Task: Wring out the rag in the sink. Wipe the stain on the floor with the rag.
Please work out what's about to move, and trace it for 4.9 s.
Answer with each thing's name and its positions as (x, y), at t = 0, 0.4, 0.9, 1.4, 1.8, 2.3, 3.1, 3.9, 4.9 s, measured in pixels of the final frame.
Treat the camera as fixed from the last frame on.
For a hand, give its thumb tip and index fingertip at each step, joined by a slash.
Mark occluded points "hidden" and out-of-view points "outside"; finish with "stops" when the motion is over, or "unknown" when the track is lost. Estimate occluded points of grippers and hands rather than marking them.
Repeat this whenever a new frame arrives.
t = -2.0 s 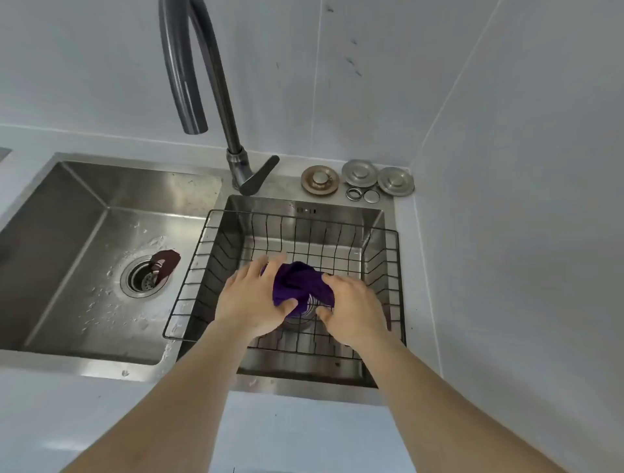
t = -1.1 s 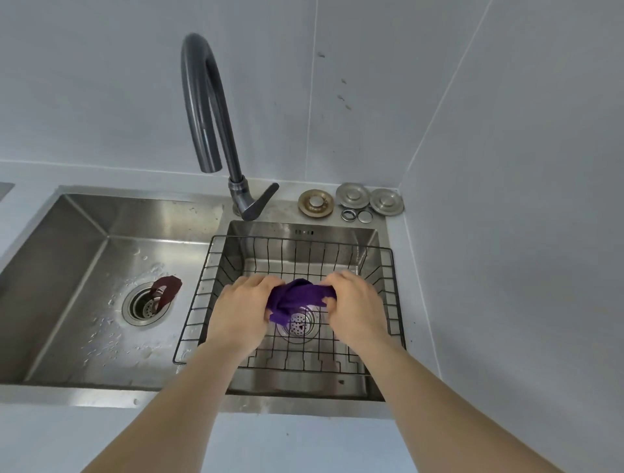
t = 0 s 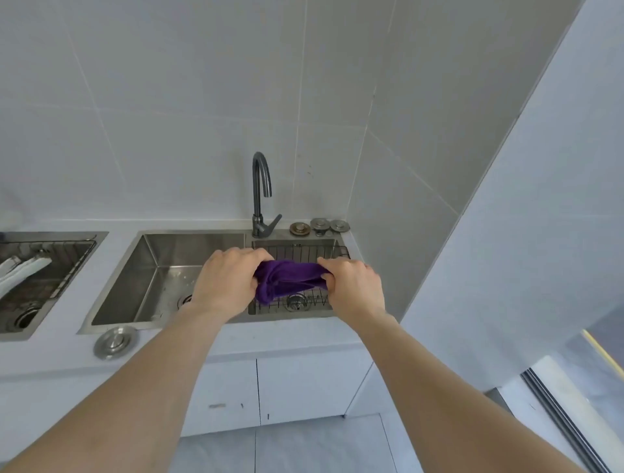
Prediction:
purple rag: (290, 277) (329, 363) (348, 448) outside outside outside outside outside outside
left hand: (254, 275)/(274, 259) (289, 361)/(310, 344) (310, 451)/(324, 430) outside outside outside outside outside outside
right hand: (331, 270)/(319, 261) (369, 356)/(354, 350) (382, 443)/(377, 439) outside outside outside outside outside outside

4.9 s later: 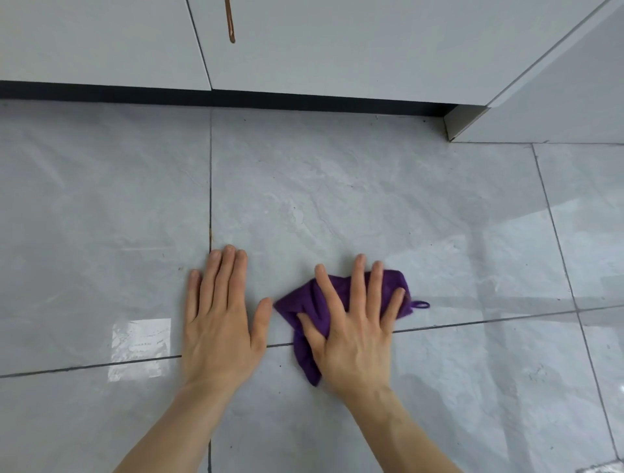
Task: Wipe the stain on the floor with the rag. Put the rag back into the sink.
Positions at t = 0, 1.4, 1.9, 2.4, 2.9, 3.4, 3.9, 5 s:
purple rag: (341, 307) (419, 312) (339, 377) (367, 309) (351, 275) (338, 285) (339, 306) hidden
left hand: (263, 296)/(235, 253) (268, 299)/(236, 255) (264, 304)/(231, 260) (269, 298)/(236, 255) (269, 298)/(237, 254) (306, 298)/(308, 249) (310, 336)/(325, 290) unknown
right hand: (305, 312)/(326, 269) (397, 303)/(433, 277) (308, 383)/(323, 340) (342, 312)/(356, 275) (313, 274)/(363, 236) (386, 322)/(374, 274) (371, 326)/(350, 295) unknown

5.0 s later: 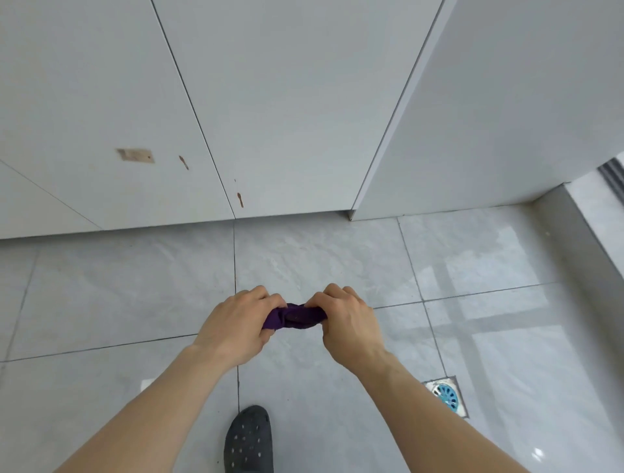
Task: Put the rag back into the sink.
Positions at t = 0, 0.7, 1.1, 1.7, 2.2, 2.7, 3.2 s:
purple rag: (294, 316) hidden hidden hidden hidden outside outside

